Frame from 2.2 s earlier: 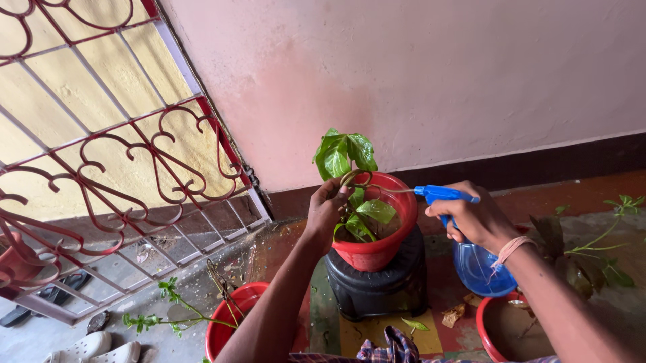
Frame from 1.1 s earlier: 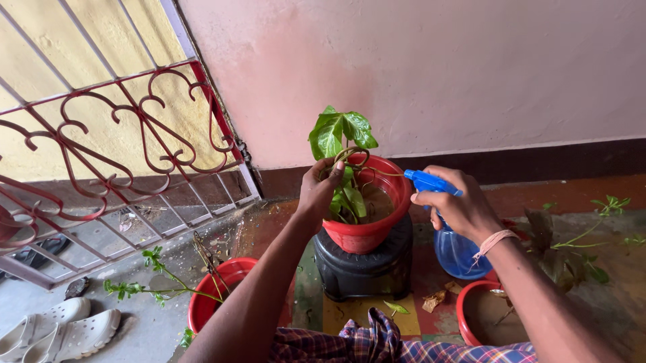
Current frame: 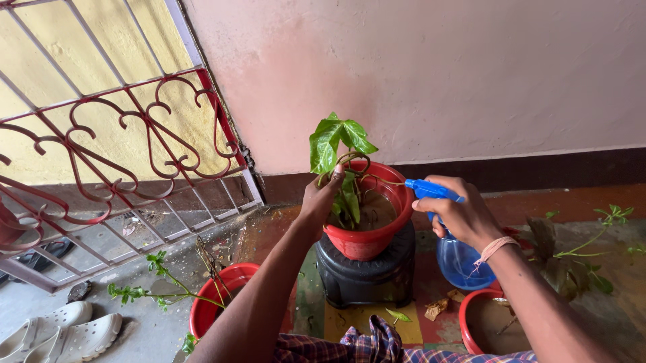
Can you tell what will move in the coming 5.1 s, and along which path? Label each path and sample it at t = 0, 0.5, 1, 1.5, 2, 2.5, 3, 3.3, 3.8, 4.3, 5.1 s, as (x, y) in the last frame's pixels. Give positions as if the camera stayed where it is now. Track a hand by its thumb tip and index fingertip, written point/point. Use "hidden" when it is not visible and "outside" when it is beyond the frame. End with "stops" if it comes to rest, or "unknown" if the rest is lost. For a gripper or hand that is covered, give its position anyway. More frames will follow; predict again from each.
blue spray bottle: (460, 250) (467, 250) (468, 254) (469, 256) (467, 255) (465, 256) (463, 256) (468, 263) (466, 260) stops
left hand: (339, 168)/(345, 176) (337, 169)/(344, 180) (340, 175)/(342, 174) (359, 190)/(349, 181) (342, 199)/(341, 188) (342, 198)/(339, 177) (341, 190)/(337, 179) (341, 187)/(340, 181) (335, 184)/(335, 179) (324, 181)/(329, 180) (336, 182)/(338, 176)
right hand: (418, 203)/(430, 210) (421, 206)/(437, 214) (421, 207)/(437, 214) (420, 213)/(438, 219) (419, 212)/(434, 218) (413, 213)/(427, 218) (412, 212)/(425, 218) (412, 214)/(425, 222) (414, 214)/(425, 217) (417, 213)/(433, 219) (414, 211)/(427, 220)

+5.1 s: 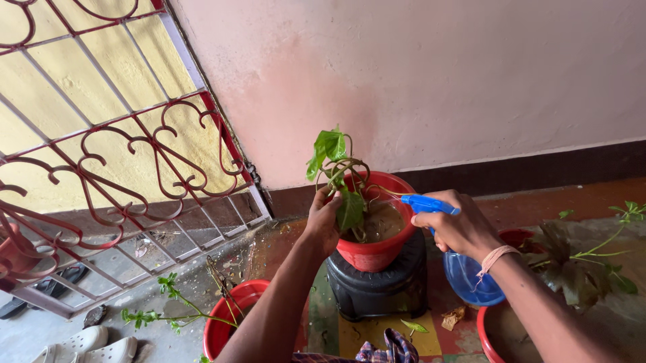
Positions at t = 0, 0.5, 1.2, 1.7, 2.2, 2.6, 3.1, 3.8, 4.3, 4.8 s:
blue spray bottle: (468, 264) (467, 261) (464, 263) (447, 259) (469, 261) (472, 262) (464, 260) (467, 259) (466, 263) (465, 265)
left hand: (337, 192)/(339, 185) (342, 196)/(351, 183) (363, 210)/(346, 181) (348, 187)/(333, 185) (353, 186)/(335, 174) (346, 195)/(340, 183) (348, 194)/(346, 191) (353, 200)/(349, 186) (352, 204)/(345, 185) (353, 196)/(349, 181)
right hand: (415, 218)/(428, 227) (417, 215)/(429, 223) (414, 218)/(428, 225) (417, 203)/(411, 219) (420, 199)/(433, 226) (420, 202)/(427, 226) (417, 199)/(424, 227) (416, 199)/(428, 224) (411, 206)/(418, 224) (405, 205)/(418, 230)

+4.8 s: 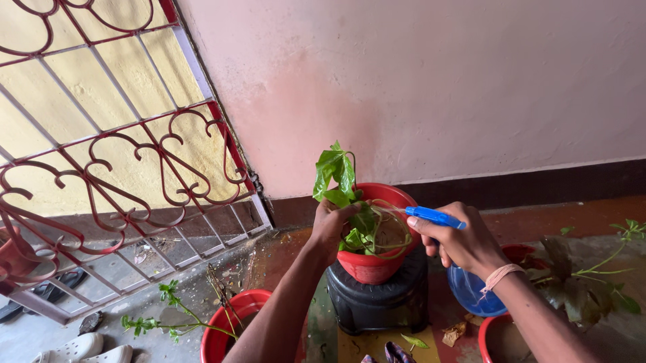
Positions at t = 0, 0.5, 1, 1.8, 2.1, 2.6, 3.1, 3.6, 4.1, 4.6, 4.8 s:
left hand: (357, 206)/(353, 192) (349, 193)/(353, 190) (353, 209)/(351, 188) (348, 199)/(354, 190) (334, 186)/(348, 188) (349, 199)/(343, 200) (356, 205)/(350, 190) (357, 208)/(359, 197) (358, 194)/(357, 190) stops

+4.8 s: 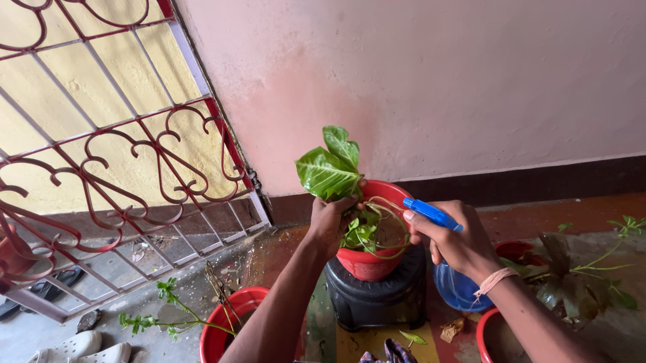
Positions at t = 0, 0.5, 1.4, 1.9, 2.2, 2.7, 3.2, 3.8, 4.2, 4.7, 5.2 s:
green leafy potted plant: (341, 185) (345, 188) (349, 188) (352, 192) (353, 197) (356, 188) (344, 181) (354, 187) (364, 191) (372, 196) (362, 192)
left hand: (355, 196)/(358, 185) (343, 181)/(353, 188) (346, 193)/(351, 187) (356, 182)/(358, 184) (364, 193)/(362, 184) (372, 199)/(365, 174) (343, 180)/(349, 180) (358, 190)/(356, 188) (357, 187)/(366, 189) (347, 183)/(373, 189) (333, 176)/(360, 181)
right hand: (408, 214)/(419, 240) (413, 211)/(422, 237) (414, 210)/(429, 239) (413, 213)/(425, 240) (416, 208)/(419, 231) (417, 209)/(425, 235) (423, 209)/(433, 238) (424, 208)/(427, 233) (422, 208)/(427, 235) (421, 210)/(427, 236) (416, 215)/(425, 243)

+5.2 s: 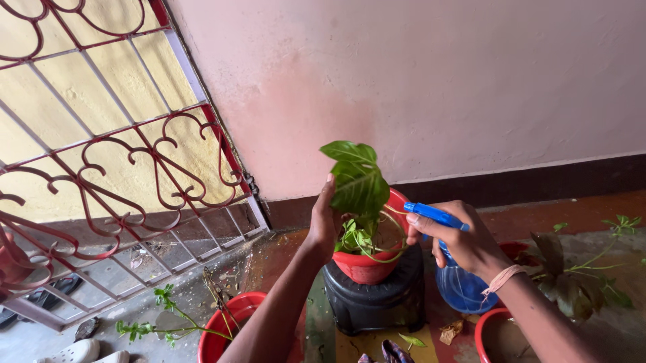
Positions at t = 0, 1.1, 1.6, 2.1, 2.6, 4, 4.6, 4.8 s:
blue spray bottle: (460, 275) (480, 278) (474, 276) (476, 276) (474, 277) (483, 281) stops
green leafy potted plant: (358, 194) (349, 192) (343, 191) stops
left hand: (330, 178)/(356, 183) (352, 213)/(354, 207) (348, 206)/(344, 197) (349, 209)/(342, 196) (337, 203)/(340, 201) (347, 212)/(344, 205) (357, 242)/(343, 239) (349, 224)/(345, 223)
right hand: (411, 215)/(420, 243) (418, 218)/(432, 245) (419, 216)/(430, 242) (420, 215)/(440, 244) (416, 220)/(430, 245) (417, 222)/(437, 248) (412, 228)/(432, 253) (412, 230)/(432, 253)

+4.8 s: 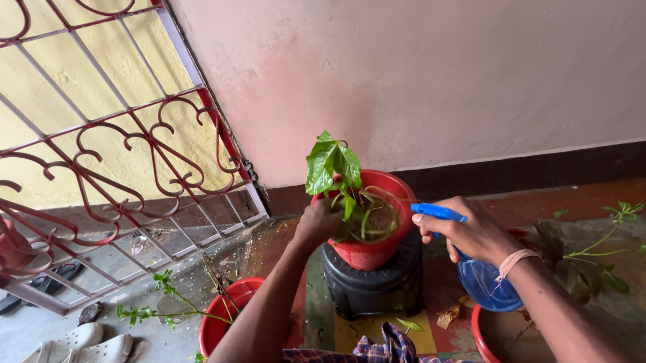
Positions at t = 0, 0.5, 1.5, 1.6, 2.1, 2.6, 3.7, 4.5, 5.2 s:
blue spray bottle: (481, 271) (476, 266) (476, 266) (474, 265) (479, 267) (476, 263) (472, 265) (475, 266) (467, 263)
green leafy potted plant: (341, 183) (340, 171) (344, 172) (346, 173) (339, 173) (333, 170) (347, 172) (344, 176) (345, 181)
left hand: (348, 212)/(344, 210) (333, 184)/(333, 187) (326, 195)/(331, 187) (326, 192)/(334, 186) (338, 191)/(343, 190) (341, 192)/(325, 173) (348, 207)/(334, 181) (311, 173)/(320, 180) (333, 186)/(312, 177)
right hand: (412, 217)/(432, 240) (419, 206)/(433, 233) (419, 205)/(436, 233) (420, 205)/(428, 230) (421, 205)/(436, 234) (426, 202)/(436, 232) (419, 204)/(429, 222) (417, 208)/(436, 225) (415, 206)/(431, 224)

